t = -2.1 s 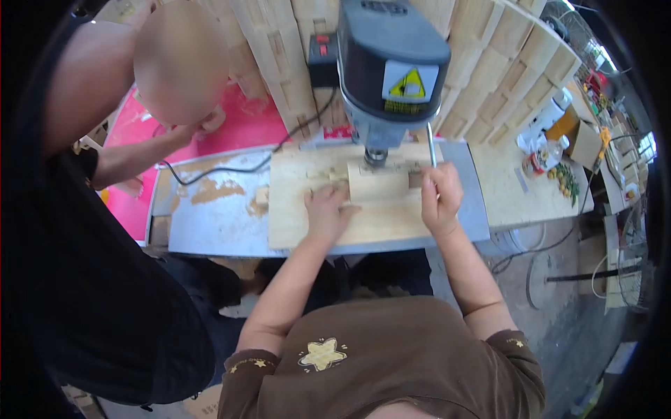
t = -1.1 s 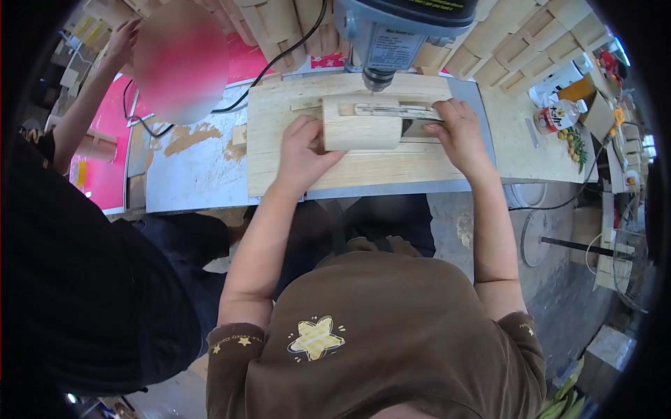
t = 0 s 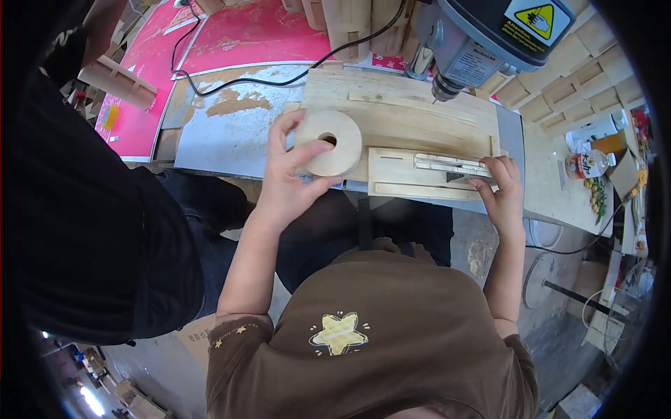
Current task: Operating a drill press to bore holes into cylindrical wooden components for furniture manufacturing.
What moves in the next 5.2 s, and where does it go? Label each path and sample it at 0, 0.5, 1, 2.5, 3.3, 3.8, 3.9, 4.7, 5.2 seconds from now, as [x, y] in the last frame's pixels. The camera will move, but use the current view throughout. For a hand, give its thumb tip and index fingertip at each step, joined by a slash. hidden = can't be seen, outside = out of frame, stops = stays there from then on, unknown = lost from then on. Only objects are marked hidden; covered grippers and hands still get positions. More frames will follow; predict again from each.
wooden cylinder with slots: [328, 142] [332, 144] [228, 106] [139, 112] stops
wooden cylinder with slots: hidden hidden hidden hidden hidden hidden hidden [325, 112] [359, 148]
wooden drilling jig: [432, 174] [431, 165] [430, 165] [430, 162] [488, 168] [488, 168] [488, 168] [488, 168] [442, 162]
left hand: [335, 177]/[327, 146] [345, 179]/[314, 131] [263, 123]/[226, 110] [193, 87]/[165, 95] [325, 111]/[246, 66] [336, 171]/[301, 144] [331, 167]/[295, 140] [294, 174]/[249, 90] [339, 146]/[336, 152]
right hand: [474, 180]/[483, 163] [480, 175]/[489, 155] [479, 174]/[487, 153] [475, 182]/[486, 161] [552, 136]/[571, 111] unknown

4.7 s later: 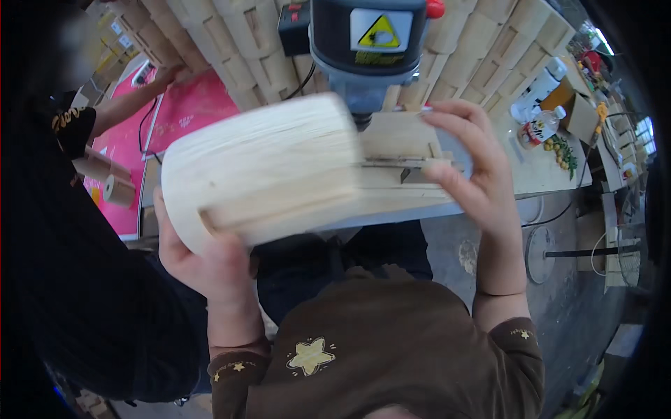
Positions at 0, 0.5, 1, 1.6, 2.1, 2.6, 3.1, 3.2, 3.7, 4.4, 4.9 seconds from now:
wooden cylinder with slots: [262, 173] [313, 193] [317, 195] [365, 176] [345, 158] [346, 159] [342, 160] [340, 161] [331, 165] [366, 152] [369, 151]
wooden drilling jig: [404, 176] [391, 183] [380, 191] [408, 178] [386, 157] [390, 158] [387, 159] [385, 159] [380, 162] [409, 153] [412, 153]
drill press feed lever with red knob: [432, 13] hidden hidden hidden hidden hidden [436, 89] [423, 99] [428, 91] [428, 94] [433, 110]
left hand: [233, 225]/[198, 172] [292, 195]/[293, 202] [299, 195]/[298, 202] [356, 220]/[333, 185] [328, 191]/[313, 167] [327, 190]/[316, 169] [323, 193]/[313, 172] [321, 193]/[312, 173] [321, 194]/[312, 176] [344, 186]/[335, 160] [346, 185]/[337, 158]
right hand: [436, 166]/[436, 107] [418, 181]/[423, 160] [402, 182]/[404, 163] [431, 180]/[438, 154] [408, 155]/[417, 134] outside [448, 84]/[448, 91] [435, 120]/[429, 116] [428, 110]/[435, 114] [442, 106]/[437, 117] [432, 130]/[429, 126]

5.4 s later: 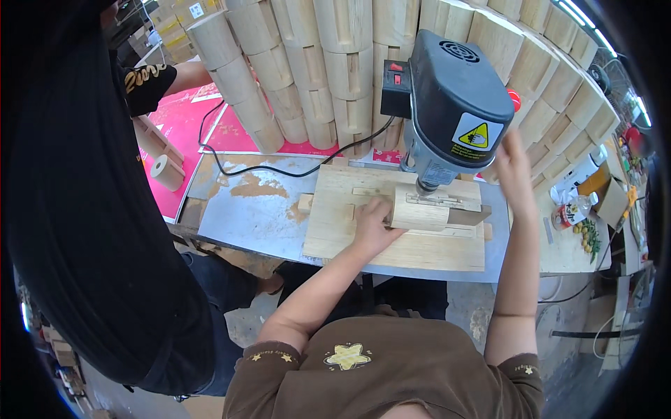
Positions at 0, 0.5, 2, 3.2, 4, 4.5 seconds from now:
wooden cylinder with slots: [421, 207] [359, 225] [401, 204] [401, 203] [418, 204] [420, 208]
wooden drilling jig: [458, 218] [426, 233] [437, 212] [439, 214] [456, 213] [454, 216]
drill press feed lever with red knob: [511, 108] [516, 98] hidden [480, 190] [510, 139] [476, 184]
left hand: [405, 229]/[395, 211] [340, 242]/[332, 228] [375, 230]/[368, 205] [376, 230]/[373, 207] [393, 230]/[389, 205] [394, 231]/[391, 206]
right hand: [489, 140]/[494, 121] [460, 233]/[465, 219] [445, 212]/[448, 192] [466, 209]/[465, 202] [515, 118]/[510, 125] [462, 210]/[462, 204]

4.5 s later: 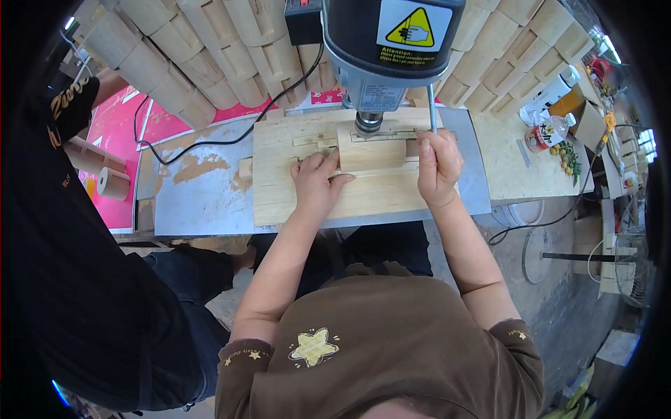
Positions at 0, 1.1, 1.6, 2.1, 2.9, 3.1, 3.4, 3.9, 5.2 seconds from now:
wooden cylinder with slots: [372, 148] [281, 178] [315, 182] [358, 176] [351, 147] [349, 148] [345, 151] [350, 151] [381, 144]
wooden drilling jig: [413, 150] [385, 173] [384, 182] [402, 179] [393, 151] [393, 151] [390, 151] [396, 152] [422, 149]
drill press feed lever with red knob: [432, 111] hidden hidden hidden hidden hidden hidden [451, 109] [451, 109]
left hand: [349, 179]/[339, 152] [276, 196]/[266, 185] [293, 173]/[295, 185] [331, 164]/[330, 182] [332, 183]/[317, 154] [329, 185]/[317, 157] [328, 186]/[319, 157] [328, 186]/[320, 157] [357, 178]/[346, 151]
right hand: [420, 143]/[419, 136] [424, 164]/[429, 147] [417, 170]/[421, 152] [413, 174]/[415, 156] [402, 148]/[401, 125] [427, 119]/[435, 95] outside [441, 137]/[436, 133] [435, 139]/[426, 131]

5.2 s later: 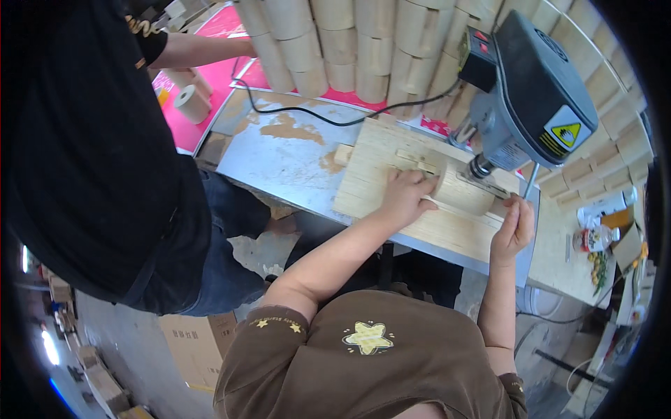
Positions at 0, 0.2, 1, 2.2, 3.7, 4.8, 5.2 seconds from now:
wooden cylinder with slots: [464, 188] [462, 187] [441, 185] [234, 135] stops
wooden drilling jig: [497, 206] [496, 207] [477, 206] [464, 216] [462, 204] stops
drill press feed lever with red knob: [530, 182] [530, 183] hidden hidden [581, 115] stops
left hand: [433, 208]/[435, 180] [431, 208]/[433, 180] [419, 199]/[414, 178] [242, 141]/[227, 127] [306, 173]/[295, 164] [305, 172]/[292, 162] [249, 145]/[213, 140]
right hand: [516, 204]/[512, 194] [522, 206]/[517, 200] [493, 214]/[497, 199] [502, 236]/[508, 220] [493, 226]/[506, 209] [492, 226]/[505, 205] [499, 230]/[508, 216]

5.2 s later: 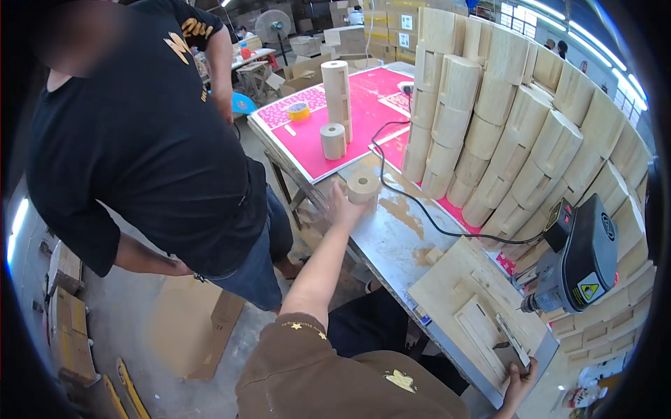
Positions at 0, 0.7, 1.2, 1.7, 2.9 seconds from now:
wooden cylinder with slots: [363, 193] [336, 146] [328, 115] [330, 116] [348, 127]
left hand: [367, 203]/[341, 180] [346, 160]/[331, 151] [334, 124]/[317, 118] [353, 142]/[325, 129] [409, 304]/[415, 288]
right hand: [513, 367]/[525, 358] [515, 377]/[528, 369] [511, 380]/[523, 374] [508, 380]/[522, 371] [512, 358]/[524, 347]

